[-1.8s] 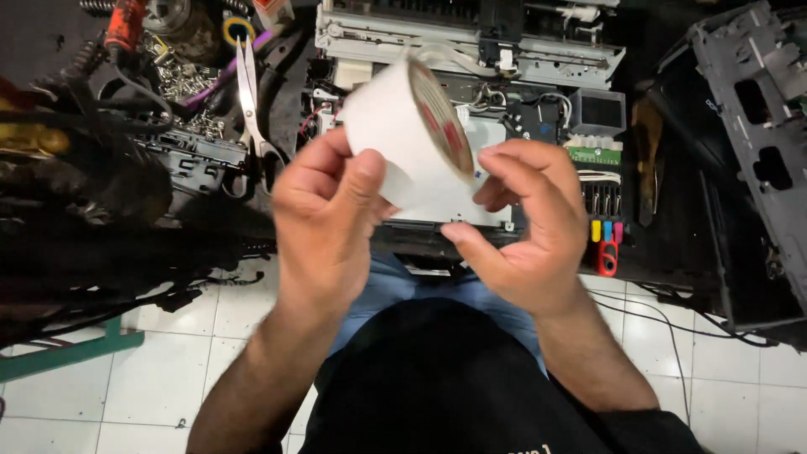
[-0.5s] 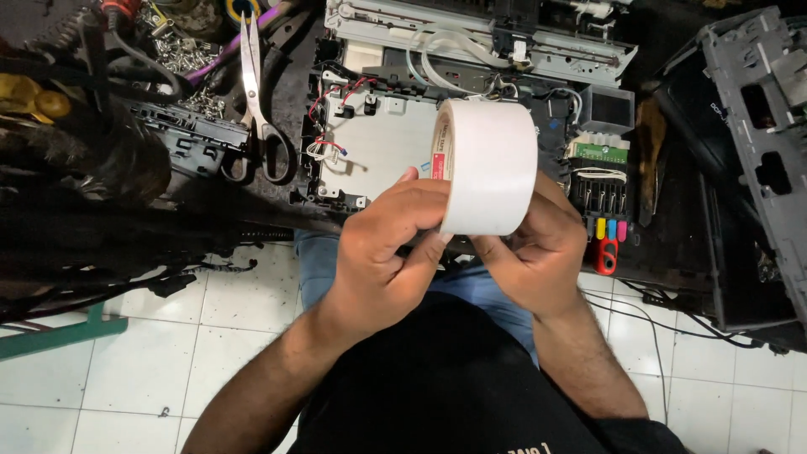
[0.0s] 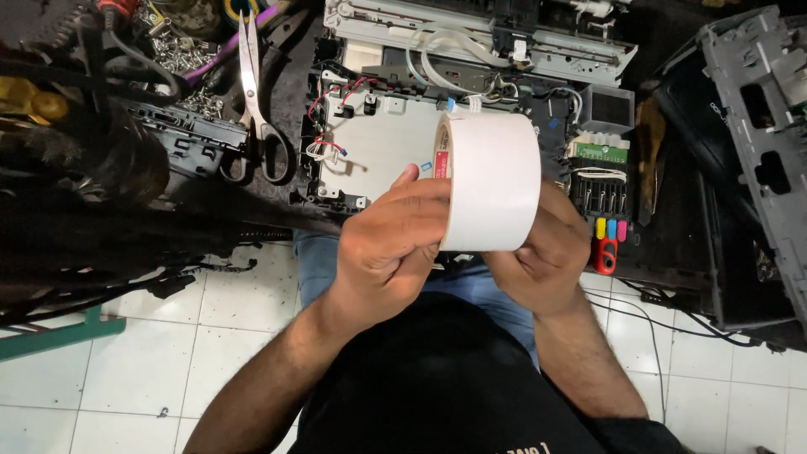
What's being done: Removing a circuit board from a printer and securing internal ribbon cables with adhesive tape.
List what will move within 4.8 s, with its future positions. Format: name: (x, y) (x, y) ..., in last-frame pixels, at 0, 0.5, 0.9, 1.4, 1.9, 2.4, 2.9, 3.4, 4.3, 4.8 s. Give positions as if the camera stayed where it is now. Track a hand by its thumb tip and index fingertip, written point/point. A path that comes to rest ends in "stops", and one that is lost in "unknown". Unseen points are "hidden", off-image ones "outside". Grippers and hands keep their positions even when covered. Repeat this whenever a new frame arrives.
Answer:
roll of white tape: (488, 180) (469, 167) (456, 185) (446, 199) (405, 190) (375, 163) (389, 165) stops
left hand: (443, 227)/(462, 234) (457, 237)/(461, 200) (451, 242)/(445, 178) (450, 246)/(448, 179) (407, 229)/(389, 165) (400, 169)/(377, 132) (384, 148)/(386, 143) stops
right hand: (497, 221)/(507, 238) (472, 223)/(492, 207) (470, 236)/(489, 217) (473, 228)/(486, 212) (430, 205)/(439, 195) (401, 151)/(408, 152) (443, 152)/(444, 128) (440, 172)/(434, 166) (438, 179)/(435, 170) (461, 181)/(456, 168)

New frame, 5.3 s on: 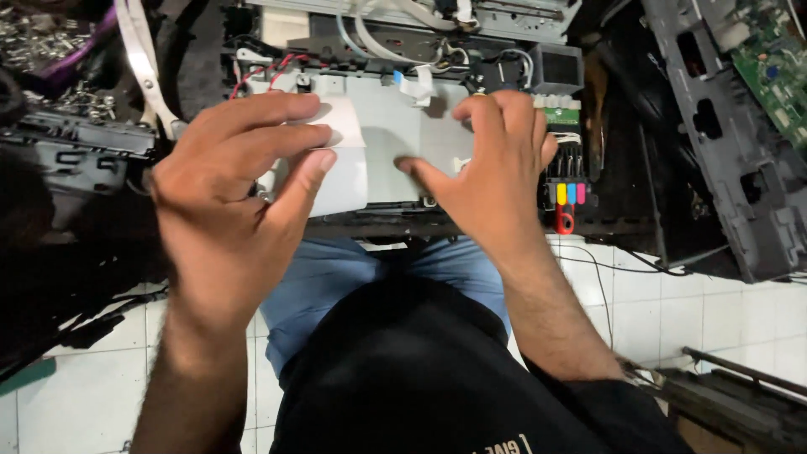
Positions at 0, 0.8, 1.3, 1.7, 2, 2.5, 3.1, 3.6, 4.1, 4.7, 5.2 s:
roll of white tape: (330, 158) (334, 149) (337, 149) (336, 146) (336, 146) (339, 148) (343, 144) (341, 153) (346, 152) stops
small blue plastic tab: (451, 149) (451, 149) (451, 149) (451, 149) (450, 149) hidden hidden hidden (402, 128) (370, 106) (370, 103)
yellow wire bundle with connector: hidden (468, 140) (486, 142) (478, 188) (468, 170) (468, 170) (468, 170) (468, 170) hidden hidden hidden
left hand: (332, 140)/(324, 130) (330, 128)/(327, 129) (330, 127)/(327, 128) (329, 126)/(327, 128) (330, 126)/(327, 123) (330, 126)/(328, 127) (336, 123)/(335, 124) (333, 124)/(335, 120) (337, 115)/(336, 114) stops
right hand: (399, 167)/(458, 120) (469, 151)/(478, 151) (477, 151)/(485, 152) (464, 151)/(484, 174) (451, 148)/(486, 154) (471, 147)/(485, 158) (481, 150)/(485, 161) (496, 112)/(494, 118) (410, 128)/(422, 106) (385, 104)/(387, 97) (384, 103)/(425, 59)

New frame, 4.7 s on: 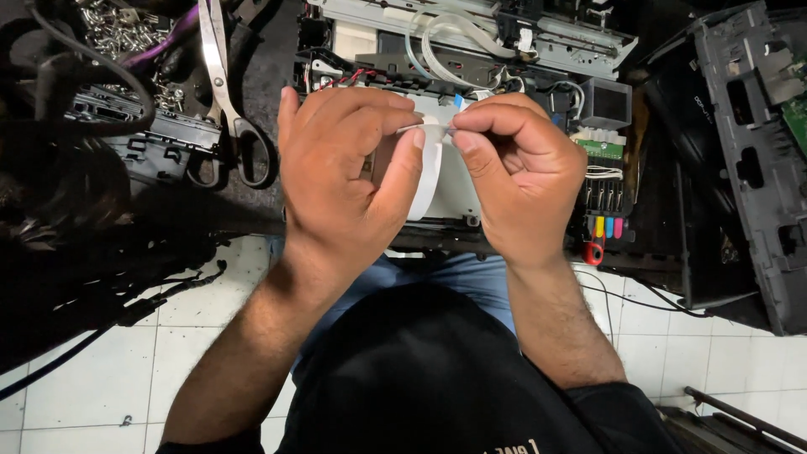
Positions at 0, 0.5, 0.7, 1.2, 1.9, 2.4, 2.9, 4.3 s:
roll of white tape: (422, 170) (423, 173) (421, 174) (423, 175) (414, 186) stops
small blue plastic tab: (450, 131) (448, 128) (445, 130) (441, 132) (442, 142) (445, 142) (450, 139) (458, 146)
left hand: (420, 131)/(416, 134) (419, 131)/(416, 136) (418, 133)/(415, 140) (423, 132)/(422, 142) (430, 152)/(433, 142) (435, 142)/(434, 143) (442, 143)/(444, 150) (453, 158)/(458, 148)
right hand: (458, 129)/(463, 122) (457, 128)/(502, 91) (453, 129)/(496, 92) (446, 130)/(490, 91) (450, 139)/(504, 111) (449, 155)/(461, 134) (457, 144)/(469, 136) (464, 144)/(466, 144)

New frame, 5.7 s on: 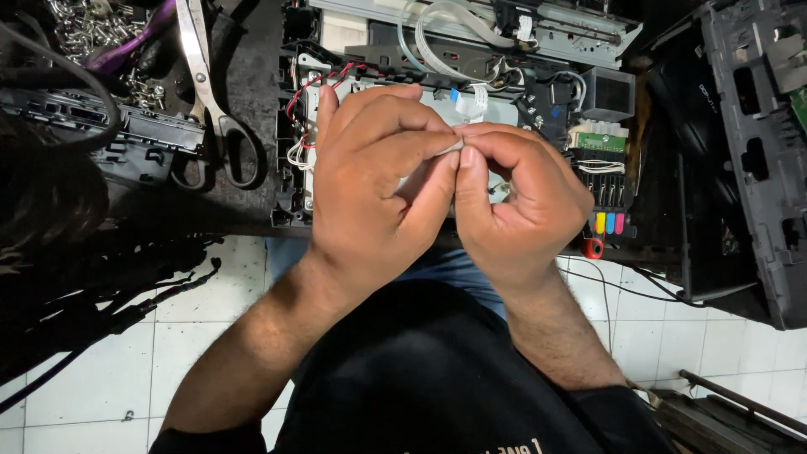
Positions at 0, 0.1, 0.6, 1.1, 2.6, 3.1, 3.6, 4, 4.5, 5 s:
roll of white tape: (419, 179) (419, 178) (419, 173) (432, 173) (444, 171) (445, 173) (441, 176) (443, 177) (446, 178) (438, 177)
small blue plastic tab: hidden hidden hidden (494, 126) hidden (483, 141) (476, 131) (476, 133) (481, 140) (478, 147)
left hand: (454, 148)/(460, 147) (453, 147)/(462, 147) (454, 143)/(462, 134) (444, 142)/(457, 134) (456, 124)/(464, 121) (461, 127)/(471, 120) (465, 131)/(476, 124) (473, 134)/(482, 129) (482, 147)/(490, 142) (476, 154)/(483, 139)
right hand: (473, 141)/(467, 138) (477, 140)/(468, 139) (487, 138)/(479, 133) (511, 120)/(494, 124) (512, 152)/(526, 141) (487, 140)/(495, 136) (483, 132)/(539, 109) (485, 133)/(538, 113) (484, 139)/(514, 104) (481, 147)/(490, 148)

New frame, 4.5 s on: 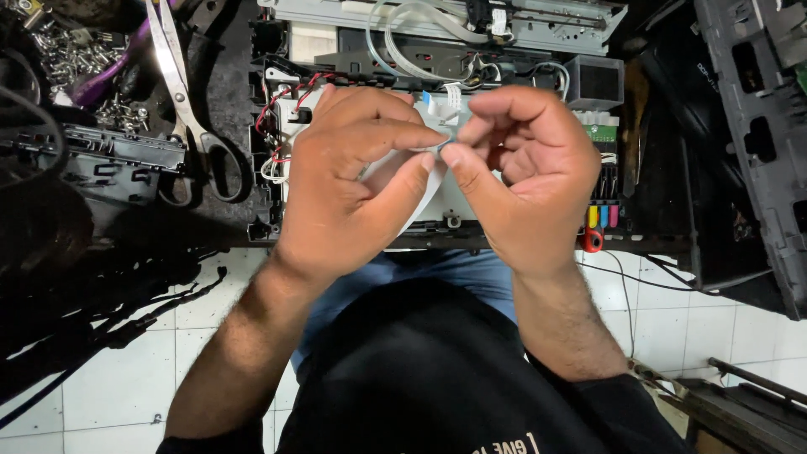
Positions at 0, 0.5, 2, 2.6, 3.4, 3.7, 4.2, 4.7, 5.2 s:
left hand: (440, 154)/(448, 149) (435, 162)/(441, 146) (445, 149)/(445, 163) (443, 154)/(452, 148) (447, 143)/(455, 152) (459, 141)/(463, 151) (467, 142)/(456, 168) stops
right hand: (448, 144)/(475, 107) (444, 152)/(453, 153) (451, 146)/(459, 143) (455, 141)/(464, 138) (457, 144)/(456, 143) (463, 143)/(463, 146) (478, 163)/(480, 172) (497, 159)/(487, 179) (501, 163)/(491, 181)

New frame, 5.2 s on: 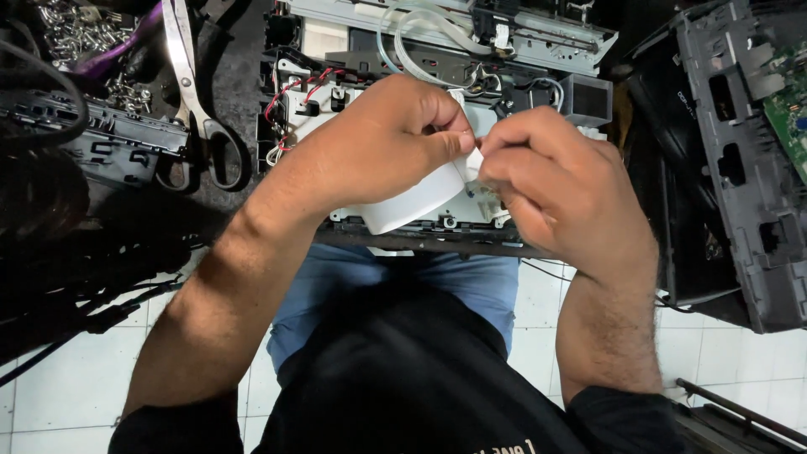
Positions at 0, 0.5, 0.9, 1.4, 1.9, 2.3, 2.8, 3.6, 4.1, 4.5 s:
roll of white tape: (415, 195) (433, 198) (436, 206) (433, 203) (417, 178) (400, 169) (423, 188) (413, 202) (393, 202) (399, 205)
left hand: (474, 139)/(460, 167) (460, 134)/(467, 157) (461, 145)/(477, 148) (446, 148)/(453, 135) (370, 141)/(377, 147) (335, 166)/(336, 144) (394, 168)/(413, 116) (398, 134)/(412, 149) (386, 120)/(393, 148) (391, 127)/(405, 150)
right hand: (502, 164)/(492, 180) (509, 186)/(512, 194) (483, 159)/(481, 158) (504, 155)/(508, 154) (406, 228)/(458, 178) (430, 201)/(453, 145) (448, 219)/(472, 178) (469, 157)/(497, 139) (443, 159)/(450, 159) (424, 148)/(431, 148)

